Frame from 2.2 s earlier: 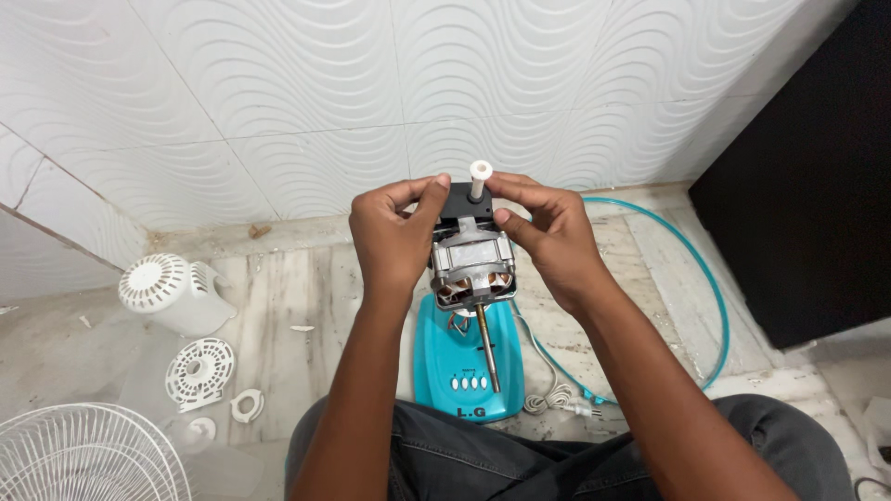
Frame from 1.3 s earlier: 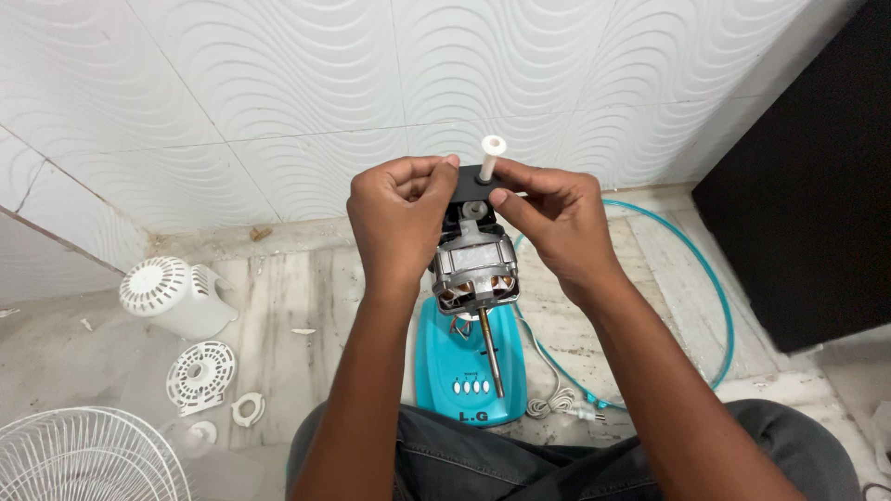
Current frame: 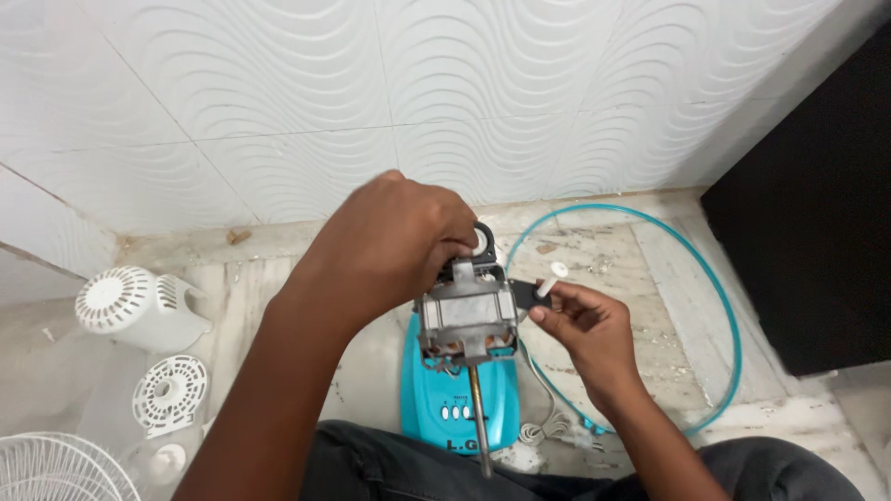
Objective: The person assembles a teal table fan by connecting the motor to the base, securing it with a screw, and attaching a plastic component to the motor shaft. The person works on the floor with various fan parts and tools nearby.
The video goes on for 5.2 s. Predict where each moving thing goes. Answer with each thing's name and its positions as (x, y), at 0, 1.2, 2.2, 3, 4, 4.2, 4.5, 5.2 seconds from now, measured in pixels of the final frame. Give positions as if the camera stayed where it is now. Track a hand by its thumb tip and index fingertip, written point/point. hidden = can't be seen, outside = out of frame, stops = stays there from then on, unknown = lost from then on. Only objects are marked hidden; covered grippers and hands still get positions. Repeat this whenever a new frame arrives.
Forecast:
black gearbox cover with white knob: (533, 291) (537, 309) (556, 274) (501, 233) (459, 276) (456, 268) (450, 272) (463, 272)
metal fan motor with shaft: (466, 317) (480, 340) (485, 345) (506, 352) (494, 361) (498, 357) (492, 356) (500, 346)
left hand: (463, 246)/(464, 245) (438, 265)/(453, 263) (426, 283)/(421, 282) (459, 312)/(443, 278) (423, 304)/(429, 236) (444, 292)/(450, 234) (443, 294)/(436, 220) (449, 289)/(436, 251)
right hand: (534, 314)/(538, 291) (538, 326)/(532, 305) (563, 296)/(566, 272) (506, 252)/(512, 221) (487, 290)/(488, 264) (485, 286)/(493, 275) (483, 270)/(465, 223) (500, 266)/(475, 236)

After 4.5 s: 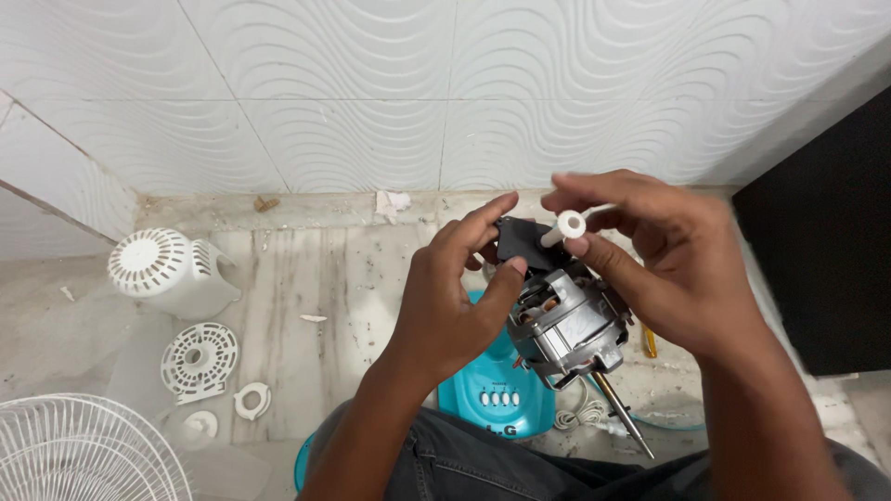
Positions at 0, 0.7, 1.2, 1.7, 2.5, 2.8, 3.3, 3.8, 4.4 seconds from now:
left hand: (521, 265)/(516, 193) (525, 262)/(509, 225) (523, 261)/(506, 229) (527, 250)/(518, 222) (522, 242)/(516, 216) (517, 243)/(511, 217) (512, 237)/(516, 214) (516, 254)/(515, 225) (506, 253)/(508, 225)
right hand: (567, 243)/(557, 195) (570, 243)/(548, 212) (555, 248)/(537, 196) (570, 251)/(553, 228) (575, 245)/(559, 218) (579, 242)/(561, 216) (575, 237)/(564, 217) (574, 242)/(559, 222) (558, 255)/(543, 230)

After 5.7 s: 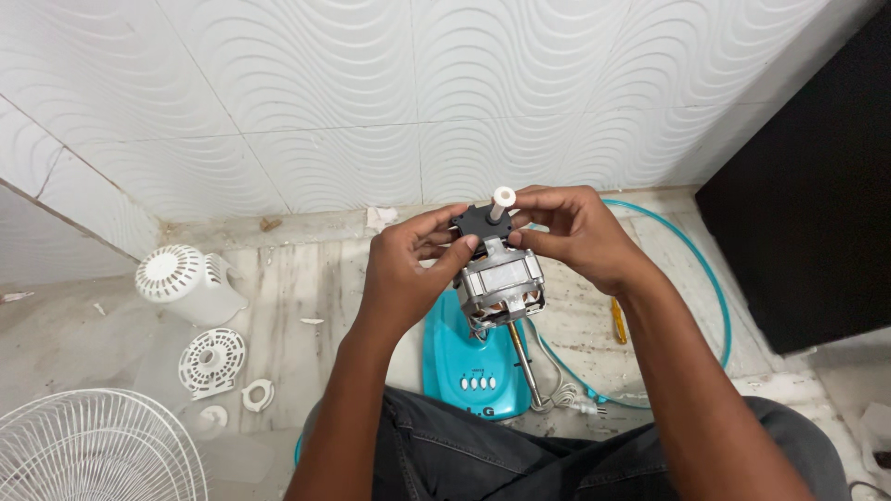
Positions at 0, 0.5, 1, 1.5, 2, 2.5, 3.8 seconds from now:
left hand: (473, 243)/(466, 205) (471, 238)/(463, 200) (440, 203)/(444, 189) (425, 196)/(428, 192) (416, 229)/(412, 224) (408, 265)/(405, 262) (436, 230)/(437, 237)
right hand: (513, 243)/(494, 206) (510, 233)/(497, 191) (531, 184)/(517, 184) (524, 194)/(512, 205) (518, 244)/(513, 240) (539, 311)/(539, 303) (496, 288)/(492, 287)

